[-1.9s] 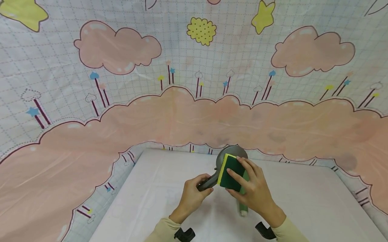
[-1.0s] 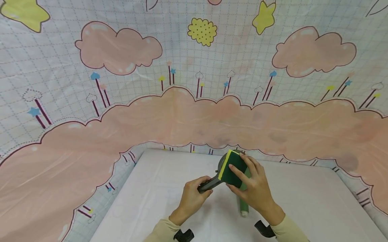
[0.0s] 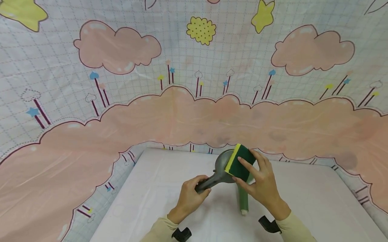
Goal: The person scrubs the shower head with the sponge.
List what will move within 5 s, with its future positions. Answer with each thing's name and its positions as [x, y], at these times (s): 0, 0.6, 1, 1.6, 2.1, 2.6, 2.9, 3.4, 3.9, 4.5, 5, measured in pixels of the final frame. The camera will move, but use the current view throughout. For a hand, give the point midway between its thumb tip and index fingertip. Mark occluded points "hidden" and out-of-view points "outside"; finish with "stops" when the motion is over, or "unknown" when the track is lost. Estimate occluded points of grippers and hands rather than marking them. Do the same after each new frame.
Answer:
grey shower head: [219, 175] [216, 173] [215, 172] [215, 171] [214, 169] stops
green and yellow sponge: [241, 163] [244, 161] [240, 165] [242, 163] [243, 163] [236, 168] [236, 169] [243, 163] [240, 168] [238, 168] [245, 163]
left hand: [205, 184] [203, 183] [203, 182] [202, 181] [203, 180] [206, 177] [205, 176] [204, 177] [204, 176] [206, 176] [202, 178]
right hand: [233, 169] [236, 167] [232, 172] [234, 170] [234, 169] [226, 175] [227, 176] [235, 169] [231, 174] [231, 175] [239, 169]

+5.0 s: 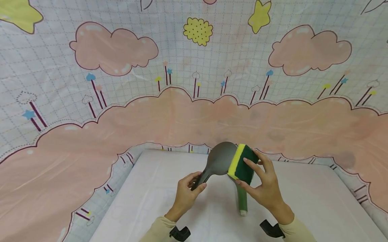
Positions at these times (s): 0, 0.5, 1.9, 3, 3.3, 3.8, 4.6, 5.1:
grey shower head: [212, 169] [210, 171] [212, 180] [214, 173] [215, 172] [217, 174] stops
left hand: [201, 179] [201, 180] [201, 188] [207, 183] [210, 181] [213, 183] stops
right hand: [237, 170] [235, 174] [245, 165] [240, 166] [234, 170] [231, 167] [234, 164] [231, 166]

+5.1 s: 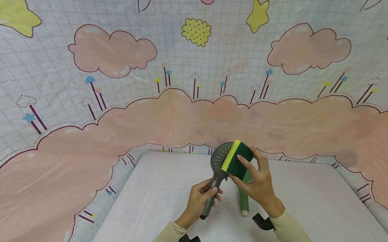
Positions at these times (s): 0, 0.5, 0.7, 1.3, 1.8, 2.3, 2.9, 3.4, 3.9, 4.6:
grey shower head: [219, 173] [219, 174] [219, 174] [216, 171] [214, 171] [212, 174] [213, 174] [214, 170] [215, 165] [215, 165]
green and yellow sponge: [238, 159] [246, 155] [245, 156] [239, 165] [241, 163] [241, 164] [242, 163] [240, 164] [238, 165] [232, 170]
left hand: [214, 182] [214, 183] [214, 184] [210, 178] [207, 178] [202, 179] [204, 179] [207, 176] stops
right hand: [231, 166] [239, 161] [239, 162] [232, 172] [235, 170] [235, 171] [236, 169] [234, 170] [231, 171] [226, 176]

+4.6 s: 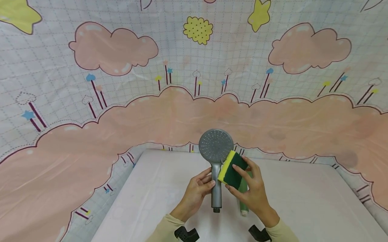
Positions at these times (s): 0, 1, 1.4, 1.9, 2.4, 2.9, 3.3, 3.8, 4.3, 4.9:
green and yellow sponge: [233, 169] [225, 182] [225, 183] [224, 182] [222, 190] [223, 185] [223, 183] [223, 182] [220, 187] [223, 188]
right hand: [227, 175] [217, 189] [216, 191] [216, 190] [214, 198] [216, 193] [215, 192] [215, 190] [212, 196] [214, 196]

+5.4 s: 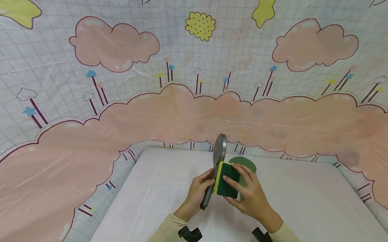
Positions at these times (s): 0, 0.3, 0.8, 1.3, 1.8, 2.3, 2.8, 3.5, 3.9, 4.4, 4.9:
grey shower head: [216, 167] [217, 169] [220, 171] [221, 171] [219, 168] [221, 168] [219, 167] [215, 164] [215, 164] [211, 161] [213, 164]
green and yellow sponge: [227, 179] [231, 175] [234, 167] [236, 161] [232, 166] [237, 161] [231, 169] [223, 186] [226, 180] [221, 190] [224, 183]
left hand: [210, 173] [211, 174] [215, 180] [216, 180] [215, 177] [215, 175] [212, 172] [210, 169] [211, 170] [207, 167] [207, 169]
right hand: [220, 187] [223, 182] [228, 174] [230, 169] [226, 173] [230, 169] [223, 177] [215, 193] [217, 188] [214, 198] [216, 191]

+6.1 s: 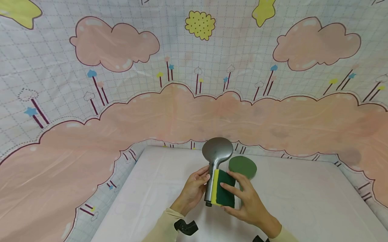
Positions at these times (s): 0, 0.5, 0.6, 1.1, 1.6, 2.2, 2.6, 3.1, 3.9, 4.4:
grey shower head: [214, 164] [215, 164] [215, 164] [217, 168] [217, 170] [218, 171] [216, 172] [212, 171] [206, 170] [206, 173]
green and yellow sponge: [224, 188] [225, 187] [226, 185] [235, 172] [242, 166] [233, 173] [241, 168] [248, 169] [268, 179] [268, 184]
left hand: [208, 170] [208, 170] [209, 171] [210, 175] [209, 178] [210, 180] [208, 181] [204, 179] [199, 175] [199, 176]
right hand: [216, 195] [217, 193] [218, 191] [227, 179] [235, 171] [226, 178] [233, 173] [241, 173] [260, 181] [260, 186]

